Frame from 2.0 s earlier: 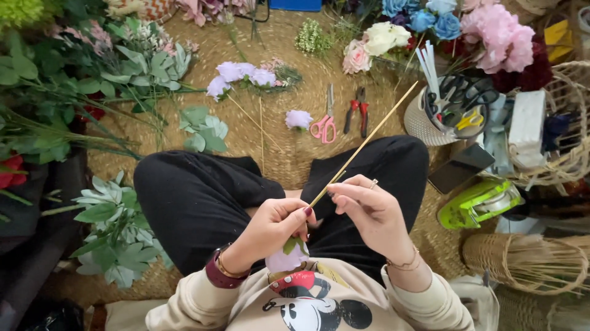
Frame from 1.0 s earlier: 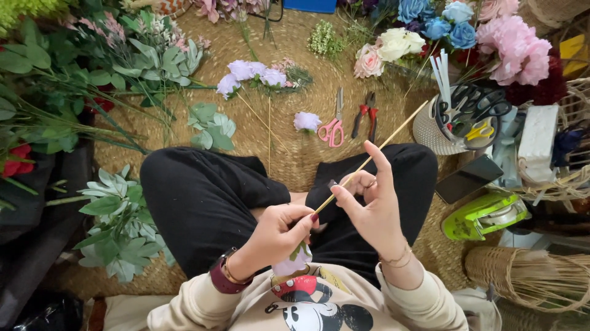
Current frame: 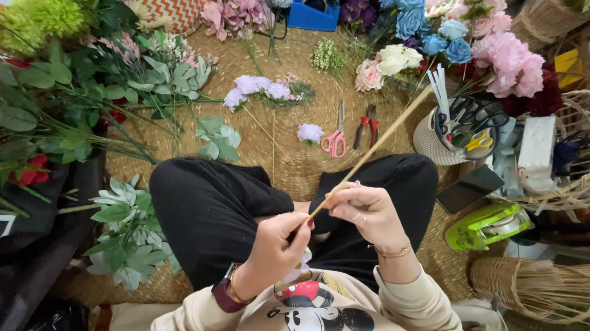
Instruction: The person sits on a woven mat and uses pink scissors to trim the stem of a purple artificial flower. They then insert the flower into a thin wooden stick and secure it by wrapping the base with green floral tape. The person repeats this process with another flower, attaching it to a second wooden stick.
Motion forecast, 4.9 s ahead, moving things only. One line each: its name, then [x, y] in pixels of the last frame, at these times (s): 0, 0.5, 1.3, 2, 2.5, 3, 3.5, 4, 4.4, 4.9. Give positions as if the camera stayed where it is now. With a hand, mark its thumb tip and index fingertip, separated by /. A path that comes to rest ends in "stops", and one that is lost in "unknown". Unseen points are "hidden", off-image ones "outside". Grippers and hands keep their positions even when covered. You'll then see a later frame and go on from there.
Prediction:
purple artificial flower on a wooden stick: [339, 187] [347, 192] [344, 204] [342, 211] [350, 219] [341, 209] [345, 203] [346, 224] [340, 202] [347, 218]
left hand: [307, 223]/[312, 228] [312, 230]/[315, 242] [311, 237]/[316, 247] [315, 261]/[308, 275] [320, 267]/[316, 280] [311, 250]/[308, 259] [317, 245]/[315, 253] [314, 264]/[307, 279] [312, 239]/[314, 244] [316, 266]/[318, 273]
right hand: [334, 210]/[329, 203] [337, 201]/[335, 210] [328, 223]/[326, 222] [323, 240]/[318, 235] [331, 250]/[326, 250] [321, 232]/[315, 227] [319, 224]/[328, 227] [327, 245]/[318, 240] [320, 222]/[331, 228] [325, 252]/[320, 251]

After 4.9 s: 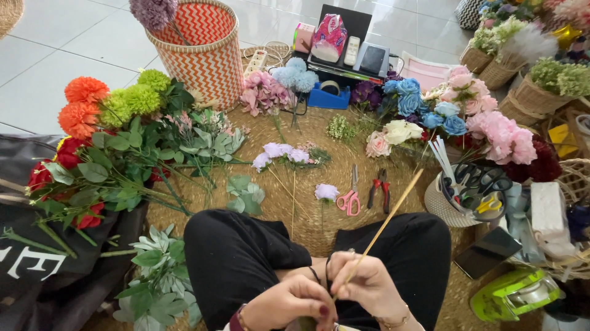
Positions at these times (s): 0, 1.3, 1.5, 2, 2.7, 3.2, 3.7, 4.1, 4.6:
purple artificial flower on a wooden stick: [358, 264] [353, 238] [348, 246] [353, 251] [357, 253] [358, 260] [329, 238] [316, 226] [318, 221]
left hand: [330, 311]/[332, 319] [328, 297]/[323, 309] [325, 292]/[315, 311] [328, 292]/[323, 310] [331, 293]/[323, 311] [330, 298]/[333, 306] [318, 265]/[317, 278] [307, 253]/[310, 247] [306, 252]/[309, 246]
right hand: [338, 291]/[334, 292] [345, 260]/[339, 265] [404, 255]/[397, 221] [506, 294]/[515, 302] [503, 311]/[503, 316] [488, 314]/[496, 315] [454, 236]/[455, 230] [329, 248]/[322, 230] [309, 241]/[312, 195]

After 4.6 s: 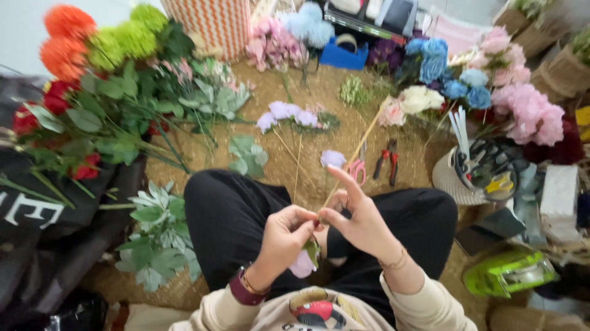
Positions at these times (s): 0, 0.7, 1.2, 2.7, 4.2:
purple artificial flower on a wooden stick: [332, 194] [355, 225] [344, 213] [349, 210] [361, 209]
left hand: [316, 224]/[320, 219] [329, 252]/[328, 250] [321, 242]/[324, 239] [320, 243]/[321, 238] [326, 248]/[332, 248]
right hand: [322, 214]/[329, 166] [342, 234]/[334, 235] [334, 226]/[330, 230] [331, 233]/[324, 233] [330, 242]/[327, 241]

